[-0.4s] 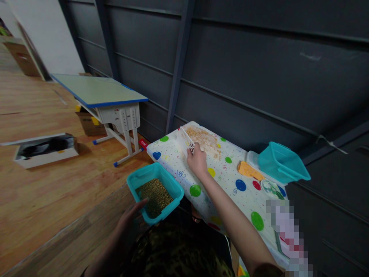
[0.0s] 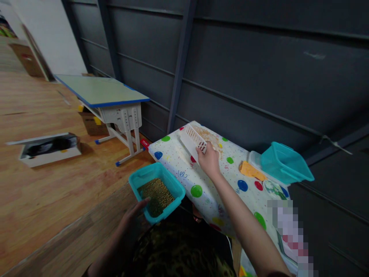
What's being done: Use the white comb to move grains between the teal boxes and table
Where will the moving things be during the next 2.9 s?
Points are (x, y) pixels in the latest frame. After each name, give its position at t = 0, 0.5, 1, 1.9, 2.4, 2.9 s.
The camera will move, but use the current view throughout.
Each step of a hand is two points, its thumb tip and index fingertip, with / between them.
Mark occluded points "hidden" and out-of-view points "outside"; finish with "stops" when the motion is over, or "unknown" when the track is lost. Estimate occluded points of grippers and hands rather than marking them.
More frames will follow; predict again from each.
white slotted plastic comb: (192, 142) (195, 149) (182, 139) (196, 149) (196, 161) (186, 147)
right hand: (198, 149)/(199, 146) (199, 159)/(198, 157) (185, 151)/(184, 148) (203, 154)/(208, 155) (203, 163)/(210, 160) (194, 147)/(197, 144)

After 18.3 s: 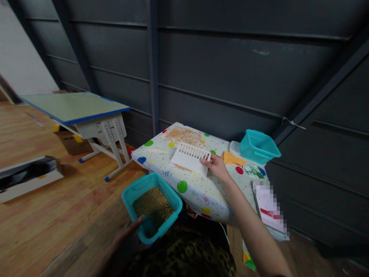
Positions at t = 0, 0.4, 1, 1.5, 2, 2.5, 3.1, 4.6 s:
white slotted plastic comb: (191, 158) (191, 160) (204, 167) (213, 178) (202, 187) (207, 177) (198, 171) (223, 164)
right hand: (199, 160)/(204, 161) (199, 162)/(203, 162) (212, 170)/(213, 170) (222, 179)/(224, 181) (213, 188)/(212, 186) (215, 178)/(216, 178) (205, 173)/(208, 174) (230, 168)/(231, 170)

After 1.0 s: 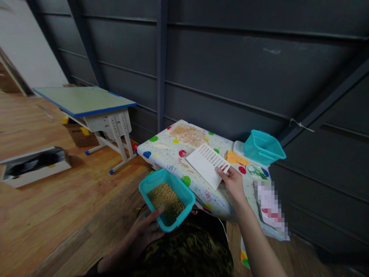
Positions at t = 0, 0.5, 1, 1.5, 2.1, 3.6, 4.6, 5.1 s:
white slotted plastic comb: (208, 164) (216, 175) (205, 183) (210, 174) (201, 168) (226, 163) (214, 162) (213, 163)
left hand: (158, 213)/(163, 207) (159, 207)/(164, 205) (162, 203)/(164, 205) stops
right hand: (215, 168)/(216, 168) (225, 177)/(226, 179) (215, 185)/(214, 183) (218, 175)/(218, 176) (209, 170)/(210, 172) (233, 167)/(234, 169) (222, 165)/(225, 171) (222, 168)/(226, 175)

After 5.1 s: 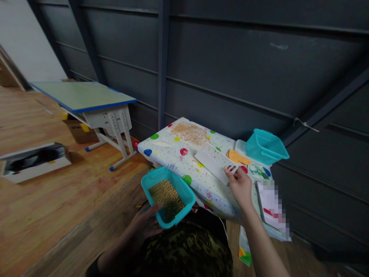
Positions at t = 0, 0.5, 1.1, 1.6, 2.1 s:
white slotted plastic comb: (215, 162) (212, 164) (210, 165) (207, 165) (205, 166)
right hand: (224, 167)/(228, 174) (223, 168)/(225, 175) (220, 168)/(222, 173) (217, 169)/(219, 172) (215, 169)/(217, 173)

